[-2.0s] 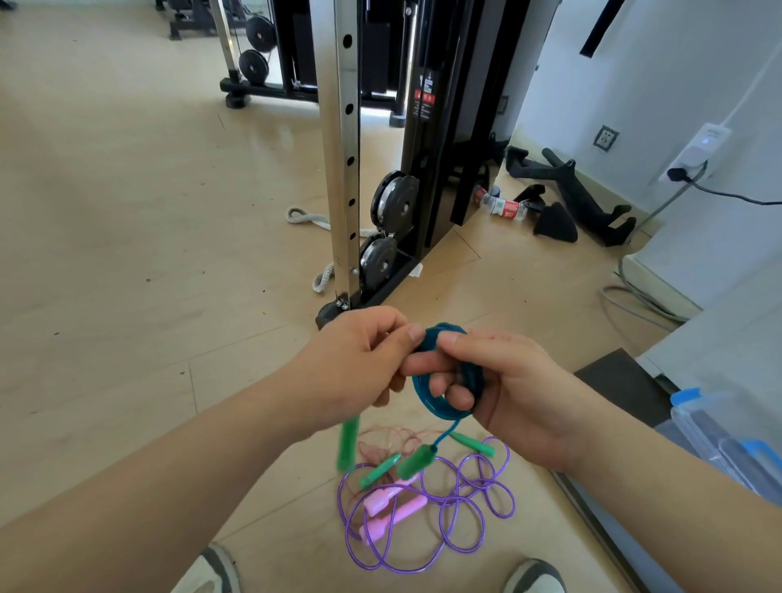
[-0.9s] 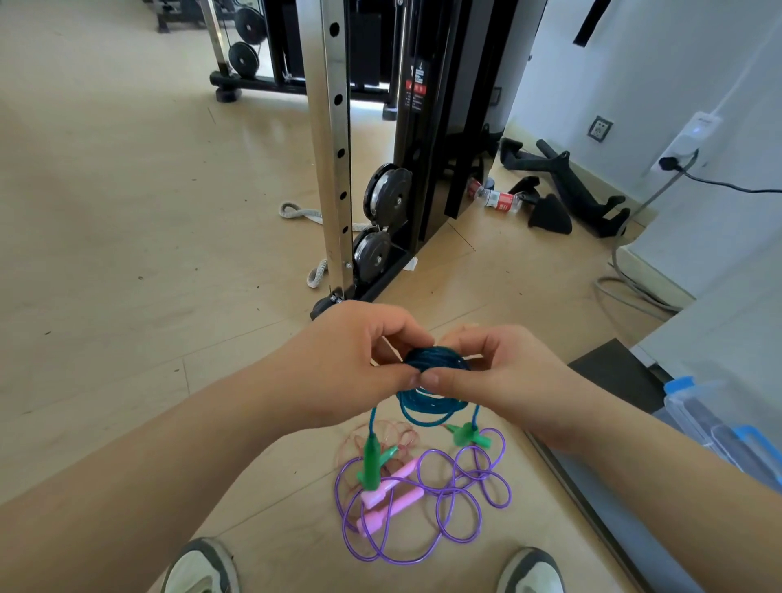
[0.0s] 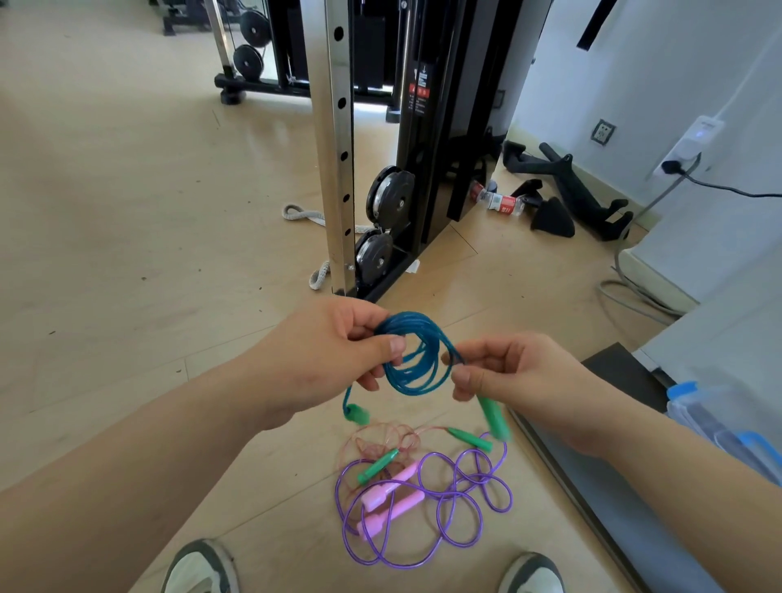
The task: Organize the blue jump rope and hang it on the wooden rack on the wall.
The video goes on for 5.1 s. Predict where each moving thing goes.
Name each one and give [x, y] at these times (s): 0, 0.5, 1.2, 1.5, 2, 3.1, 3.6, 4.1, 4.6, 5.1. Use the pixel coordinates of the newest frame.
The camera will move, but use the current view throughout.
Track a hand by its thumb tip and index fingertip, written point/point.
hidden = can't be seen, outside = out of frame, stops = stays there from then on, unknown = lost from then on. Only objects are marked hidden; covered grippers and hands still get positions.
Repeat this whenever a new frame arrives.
blue jump rope with green handles: [415, 355] [415, 367] [421, 354] [425, 353] [423, 352] [430, 373] [450, 360] [431, 380] [439, 383] [442, 362]
left hand: [395, 338]/[408, 345] [399, 354]/[409, 360] [404, 345]/[422, 340] [413, 346]/[433, 345] [406, 335]/[426, 331] [419, 353]/[440, 351] [383, 380]/[398, 361] [335, 325]/[359, 328] [389, 325]/[383, 322] [437, 385]/[448, 355]
right hand: [457, 376]/[445, 368] [478, 329]/[460, 317] [448, 348]/[461, 339] [429, 349]/[443, 359] [451, 379]/[427, 348] [428, 357]/[427, 365] [458, 322]/[463, 359] [443, 349]/[444, 381] [447, 345]/[446, 377] [454, 331]/[451, 354]

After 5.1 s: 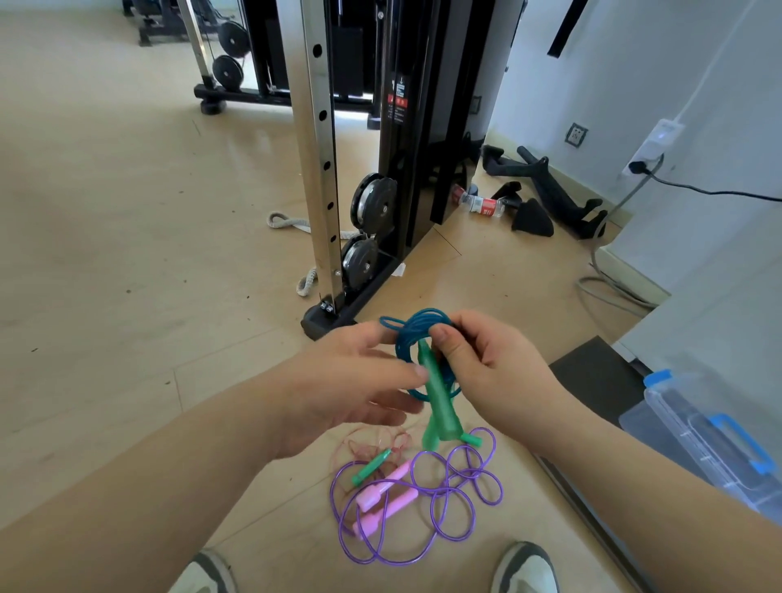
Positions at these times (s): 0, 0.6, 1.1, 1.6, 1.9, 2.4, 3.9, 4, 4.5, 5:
blue jump rope with green handles: [426, 358] [429, 352] [422, 362] [466, 261] [600, 41] hidden outside outside outside outside
left hand: [422, 379]/[432, 352] [347, 391]/[364, 358] [410, 359]/[417, 356] [448, 271]/[467, 266] [565, 80]/[562, 73] unknown
right hand: [436, 328]/[435, 351] [445, 320]/[442, 345] [434, 333]/[427, 362] [462, 266]/[462, 235] [578, 96]/[579, 67] outside outside outside outside outside

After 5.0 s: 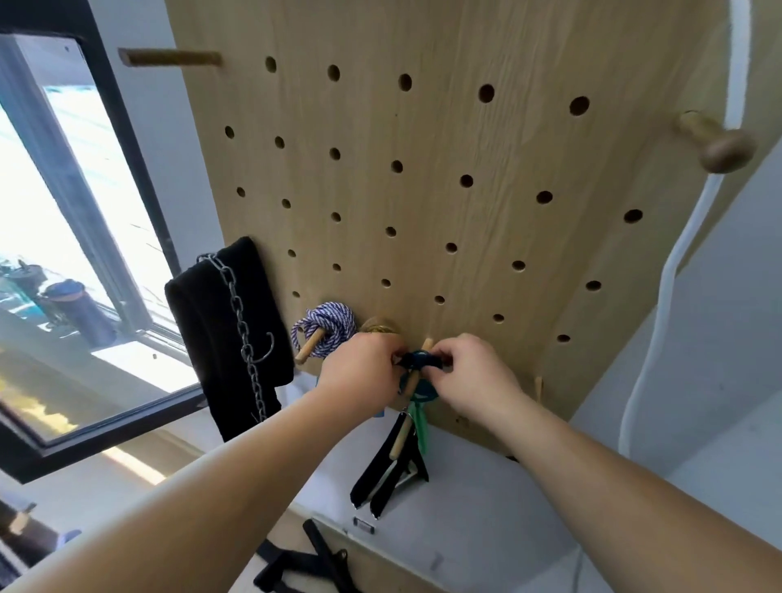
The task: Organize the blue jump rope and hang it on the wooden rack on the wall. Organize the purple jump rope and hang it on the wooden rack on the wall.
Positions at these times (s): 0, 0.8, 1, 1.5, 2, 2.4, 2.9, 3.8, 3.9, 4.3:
left hand: [395, 361]/[408, 353] [394, 362]/[416, 352] [367, 415]/[388, 405] outside unknown
right hand: [423, 365]/[420, 361] [435, 367]/[427, 361] [406, 414]/[399, 414] outside unknown

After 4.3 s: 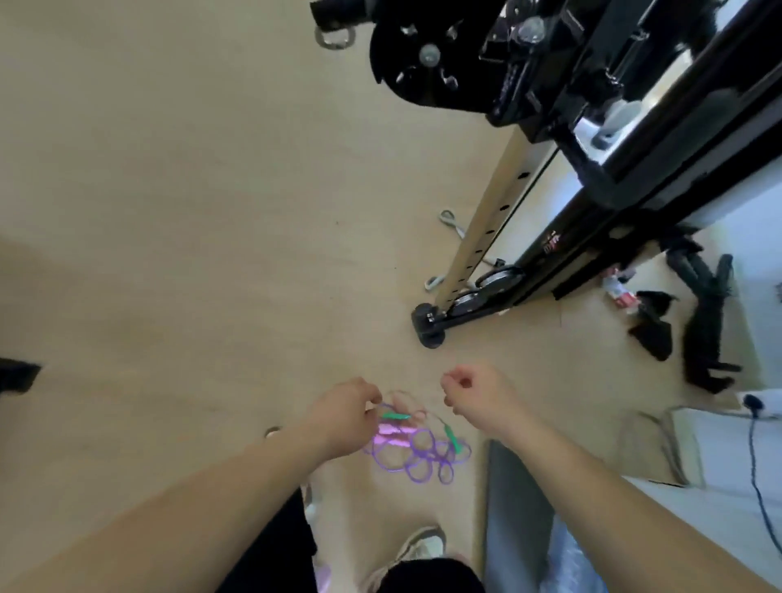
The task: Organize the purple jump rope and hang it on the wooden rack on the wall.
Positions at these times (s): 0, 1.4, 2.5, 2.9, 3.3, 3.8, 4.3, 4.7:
purple jump rope with pink handles: [413, 447] [396, 439] [399, 435] [387, 432] [387, 432] [380, 434] [393, 428] [384, 429]
left hand: [371, 405]/[376, 398] [377, 430]/[378, 427] [402, 418]/[404, 420] [389, 435]/[386, 434] [411, 410]/[414, 414] [383, 436]/[380, 432] [418, 412]/[417, 415] [402, 423]/[401, 428]
right hand: [447, 381]/[444, 395] [403, 445]/[399, 443] [402, 423]/[405, 419] [443, 402]/[447, 400] [426, 423]/[441, 413] [457, 413]/[444, 423] [421, 409]/[418, 409] [418, 401]/[411, 409]

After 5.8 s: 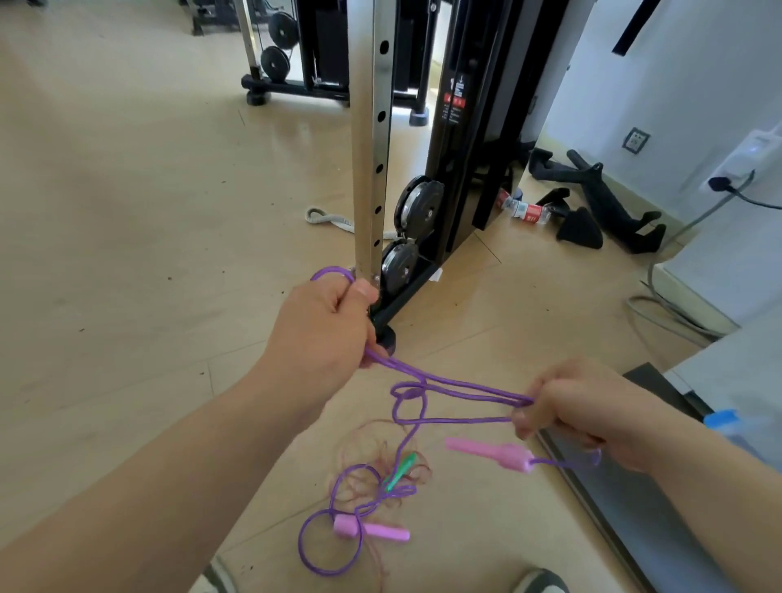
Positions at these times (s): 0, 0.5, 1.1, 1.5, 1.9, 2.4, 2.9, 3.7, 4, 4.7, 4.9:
purple jump rope with pink handles: [409, 416] [392, 454] [412, 455] [404, 430] [403, 423] [436, 453] [406, 470] [425, 496] [435, 471] [437, 457] [427, 464]
left hand: [363, 285]/[378, 312] [460, 376]/[450, 414] [414, 405]/[428, 412] [415, 342]/[416, 352] [431, 362]/[444, 374] [398, 330]/[401, 361] [409, 322]/[413, 342] [382, 461]/[395, 472] [438, 344]/[448, 336] [431, 480]/[430, 468] [424, 398]/[433, 420]
right hand: [515, 426]/[521, 425] [465, 342]/[442, 367] [512, 331]/[513, 367] [479, 338]/[468, 362] [431, 410]/[433, 392] [502, 402]/[507, 414] [470, 385]/[473, 378] [552, 339]/[544, 381] [477, 403]/[464, 378] [512, 290]/[496, 302] [526, 301]/[519, 321]

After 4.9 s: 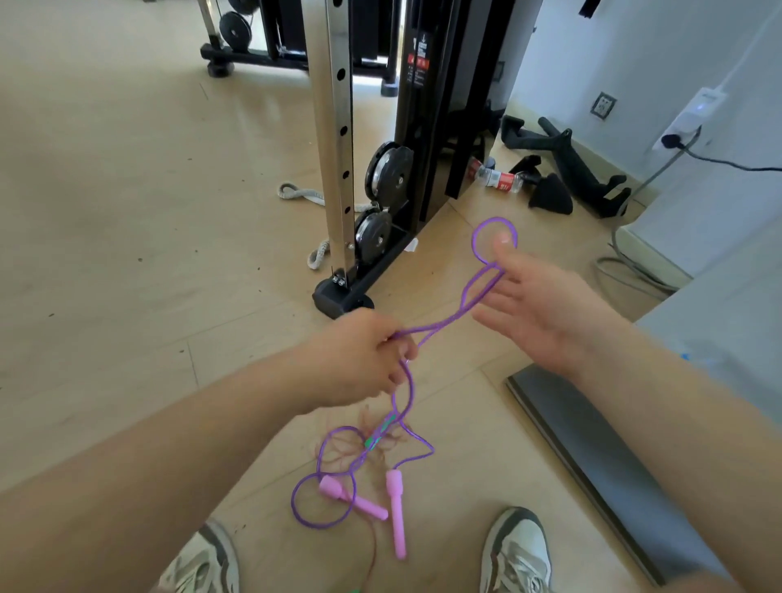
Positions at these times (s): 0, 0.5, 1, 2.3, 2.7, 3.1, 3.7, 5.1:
purple jump rope with pink handles: [397, 403] [401, 419] [423, 396] [389, 392] [409, 404] [419, 391] [411, 371] [403, 381]
left hand: [392, 344]/[402, 365] [364, 212]/[385, 222] [436, 393]/[441, 405] [382, 245]/[394, 248] [422, 386]/[429, 397] [375, 347]/[377, 357] [408, 303]/[419, 324] [433, 321]/[423, 339]
right hand: [483, 247]/[481, 271] [440, 365]/[427, 382] [502, 233]/[452, 248] [415, 404]/[403, 406] [471, 264]/[446, 280] [457, 296]/[433, 307] [520, 241]/[499, 254] [440, 279]/[431, 302]

